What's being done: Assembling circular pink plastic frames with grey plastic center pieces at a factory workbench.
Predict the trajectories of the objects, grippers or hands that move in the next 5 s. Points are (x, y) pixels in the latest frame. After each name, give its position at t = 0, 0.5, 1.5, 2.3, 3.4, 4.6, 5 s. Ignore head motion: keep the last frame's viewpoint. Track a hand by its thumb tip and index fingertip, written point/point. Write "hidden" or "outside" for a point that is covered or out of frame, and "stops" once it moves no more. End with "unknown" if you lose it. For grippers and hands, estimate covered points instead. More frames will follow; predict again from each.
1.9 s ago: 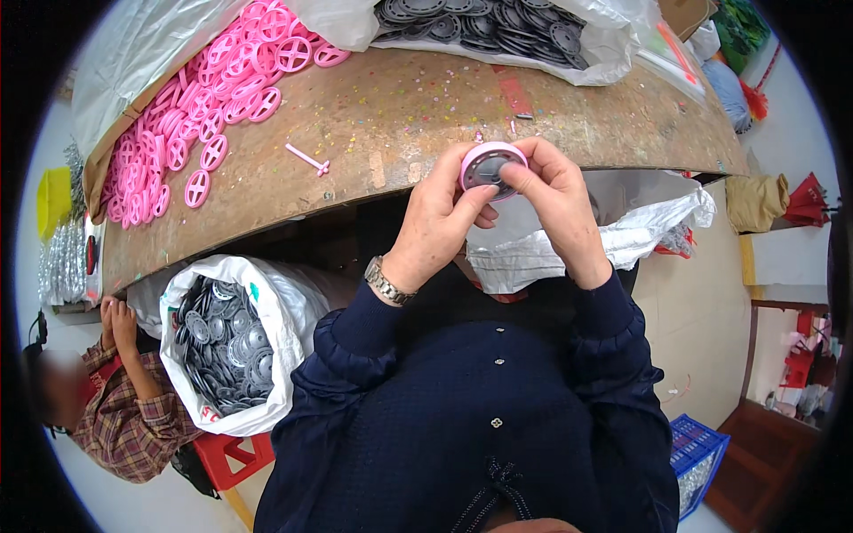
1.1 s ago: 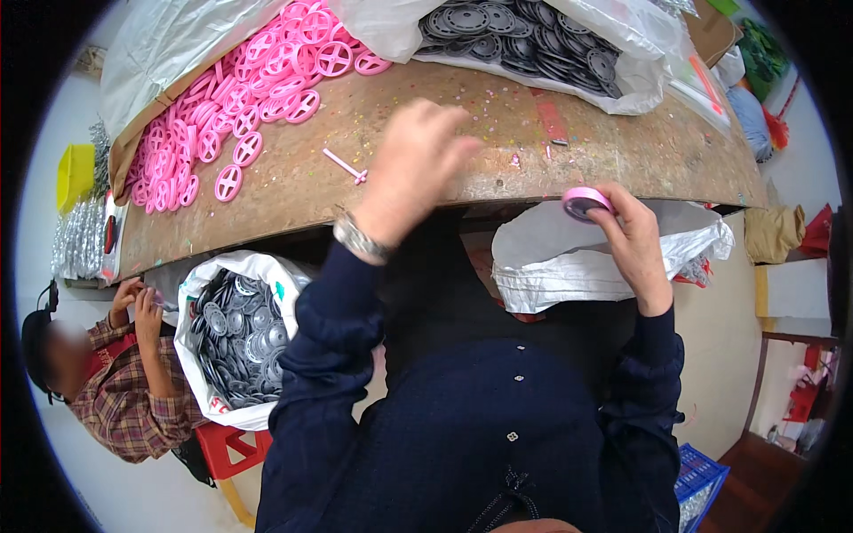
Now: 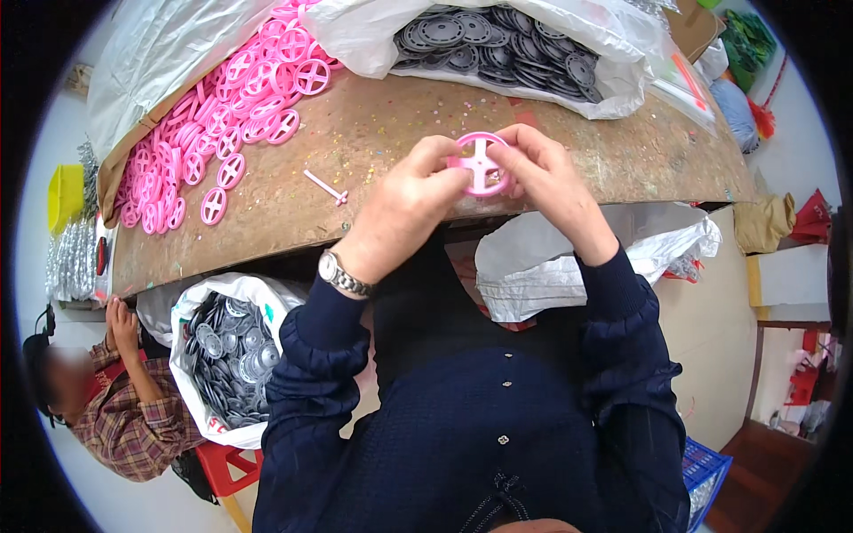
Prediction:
pink circular frame: (481, 164) (456, 166) (453, 162) (488, 181) (508, 198) hidden hidden
grey plastic disc: (581, 71) (581, 71) (571, 73) (490, 186) (507, 201) hidden hidden
left hand: (451, 192)/(462, 172) (448, 168)/(452, 152) (446, 162)/(451, 151) (476, 187)/(481, 164) (497, 220)/(495, 163) (466, 191)/(478, 173) (462, 188)/(474, 175)
right hand: (494, 147)/(487, 149) (547, 90)/(548, 87) (582, 70)/(589, 69) (509, 179)/(506, 166) (515, 211)/(513, 187) (599, 98)/(602, 88) (591, 90)/(595, 91)

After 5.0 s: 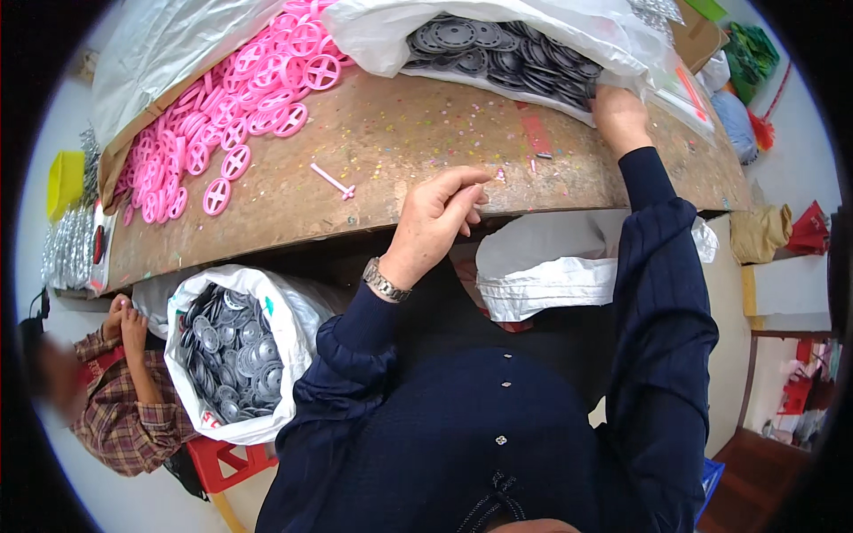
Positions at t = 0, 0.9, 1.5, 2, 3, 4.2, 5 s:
pink circular frame: hidden (345, 109) (479, 172) (475, 175) (499, 202) (590, 202) hidden
grey plastic disc: hidden (553, 135) (487, 156) (485, 172) (499, 214) (589, 207) hidden
left hand: (472, 187)/(483, 175) (340, 127)/(340, 118) (450, 196)/(461, 174) (461, 178)/(470, 168) (490, 195)/(495, 189) (508, 209)/(506, 159) (466, 183)/(474, 168)
right hand: (598, 99)/(602, 101) (573, 131)/(571, 135) (512, 145)/(511, 153) (509, 163)/(516, 162) (509, 196)/(504, 191) (599, 220)/(597, 200) (552, 74)/(555, 69)

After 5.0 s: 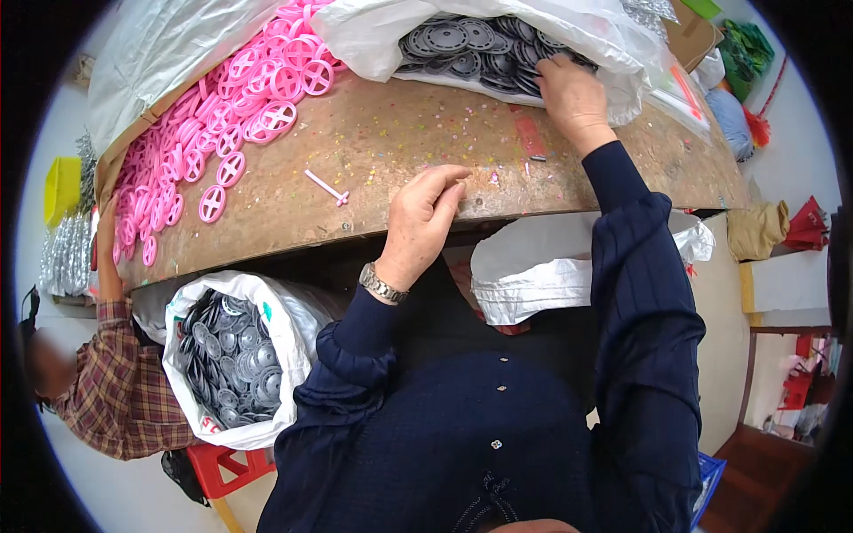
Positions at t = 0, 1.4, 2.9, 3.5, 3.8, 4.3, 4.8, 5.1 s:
pink circular frame: (316, 77) (316, 77) (423, 153) (482, 200) (487, 212) (482, 223) (481, 214) (489, 217)
grey plastic disc: hidden (483, 176) (491, 165) (492, 179) (496, 195) (486, 213) stops
left hand: (456, 188)/(464, 173) (450, 181)/(466, 162) (396, 174)/(407, 140) (466, 200)/(478, 189) (458, 198)/(475, 191) (447, 200)/(476, 200) (465, 211)/(477, 196) (475, 220)/(483, 197)
right hand: (541, 75)/(544, 70) (494, 159)/(492, 165) (508, 146)/(493, 147) (503, 163)/(499, 157) (506, 182)/(498, 168) (505, 232)/(495, 218) (501, 236)/(496, 187) (512, 217)/(508, 190)

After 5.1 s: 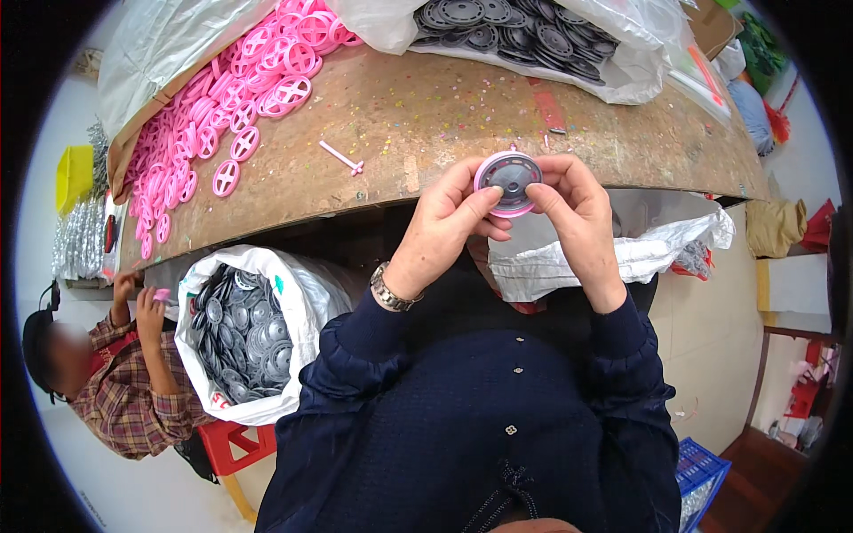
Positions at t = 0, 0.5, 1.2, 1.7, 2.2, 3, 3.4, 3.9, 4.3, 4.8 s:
pink circular frame: (508, 185) (515, 186) (514, 181) (518, 182) (597, 201) hidden hidden hidden hidden hidden
grey plastic disc: (509, 183) (515, 195) (513, 186) (517, 185) (591, 206) hidden hidden hidden hidden hidden
pink circular frame: hidden hidden hidden hidden hidden hidden (305, 58) (305, 62) (427, 109) (484, 150)
grey plastic disc: hidden hidden hidden hidden hidden hidden hidden (549, 71) (496, 116) (488, 153)
left hand: (493, 189)/(502, 167) (502, 198)/(508, 178) (506, 193)/(508, 166) (509, 202)/(506, 166) (507, 137)/(504, 109) (453, 134)/(455, 118) (316, 69)/(296, 59) (303, 58)/(291, 63) (404, 97)/(413, 101) (472, 154)/(474, 142)
right hand: (531, 188)/(528, 161) (526, 189)/(523, 174) (526, 183)/(521, 165) (524, 194)/(523, 162) (601, 214)/(600, 185) (548, 54)/(565, 42) (564, 41)/(569, 40) (568, 66)/(570, 69) (521, 109)/(522, 114) (511, 147)/(518, 150)

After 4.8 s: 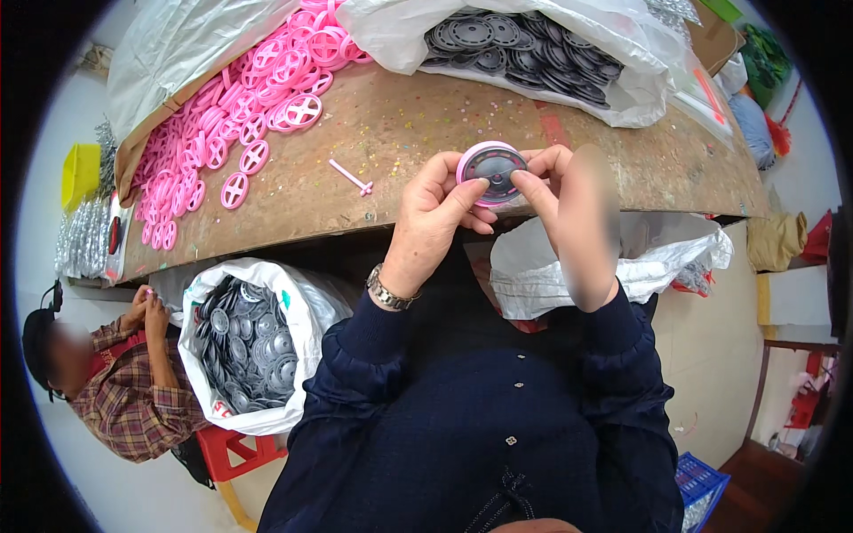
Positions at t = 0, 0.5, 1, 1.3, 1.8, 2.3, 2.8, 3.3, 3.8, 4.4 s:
pink circular frame: (490, 173) (507, 190) (509, 198) (506, 191) (524, 196) (577, 250) hidden hidden hidden hidden
grey plastic disc: (494, 176) (509, 198) (509, 210) (506, 195) (525, 201) (579, 253) hidden hidden hidden hidden
pink circular frame: (303, 111) (303, 111) (303, 111) (303, 111) (303, 111) (303, 105) (343, 113) (345, 105) (381, 93) (441, 125)
grey plastic disc: hidden hidden hidden hidden hidden hidden hidden hidden (530, 58) (475, 124)
left hand: (480, 180)/(482, 168) (493, 202)/(499, 182) (502, 199)/(505, 184) (508, 209)/(502, 170) (506, 215)/(504, 165) (319, 108)/(290, 96) (338, 114)/(321, 107) (351, 111)/(333, 100) (389, 105)/(358, 80) (460, 156)/(445, 80)
right hand: (518, 174)/(525, 176) (523, 190)/(518, 176) (518, 198)/(519, 190) (521, 193)/(516, 176) (541, 210)/(538, 175) (612, 239)/(612, 218) (560, 114)/(557, 104) (497, 29)/(526, 33) (537, 56)/(547, 64) (486, 118)/(493, 125)

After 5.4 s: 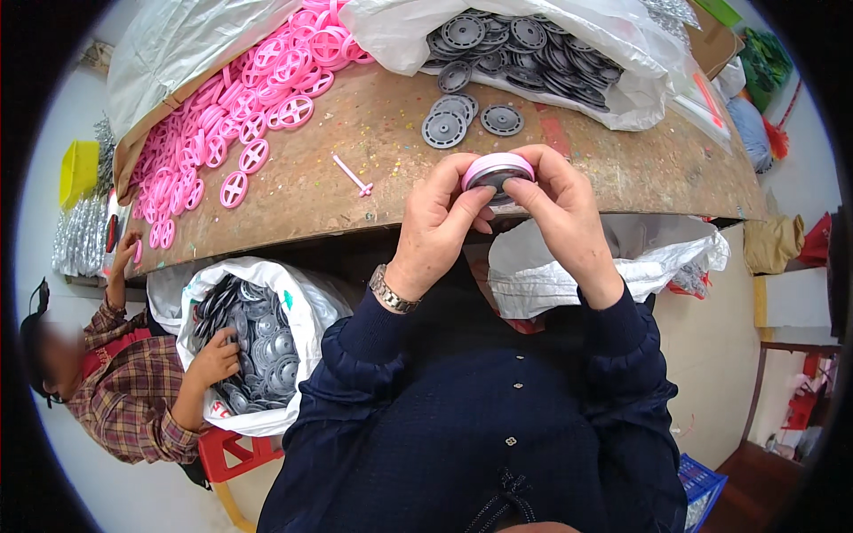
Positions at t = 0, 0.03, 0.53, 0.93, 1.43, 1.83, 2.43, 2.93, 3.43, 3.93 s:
pink circular frame: (497, 175) (499, 175) (505, 200) (524, 195) (560, 218) hidden hidden hidden hidden hidden
grey plastic disc: (498, 184) (500, 186) (502, 213) (522, 199) (556, 223) hidden hidden hidden hidden hidden
grey plastic disc: (444, 128) (444, 128) (444, 128) (444, 128) (444, 128) (447, 125) (511, 174) (516, 187) (507, 210) (500, 209)
pink circular frame: (295, 111) (295, 111) (295, 111) (295, 111) (295, 111) (295, 111) (295, 111) (298, 109) (301, 108) (361, 111)
left hand: (483, 189)/(487, 164) (484, 190)/(488, 166) (498, 197)/(500, 196) (506, 207)/(511, 178) (528, 224)/(532, 175) (469, 142)/(433, 93) (513, 188)/(489, 136) (350, 112)/(333, 98) (315, 107)/(292, 96) (370, 116)/(356, 102)
right hand: (509, 183)/(504, 165) (509, 185)/(505, 168) (509, 201)/(507, 195) (527, 206)/(523, 182) (570, 228)/(570, 208) (615, 258)/(618, 242) (545, 185)/(530, 143) (530, 197)/(530, 182) (523, 211)/(524, 202) (515, 209)/(515, 205)

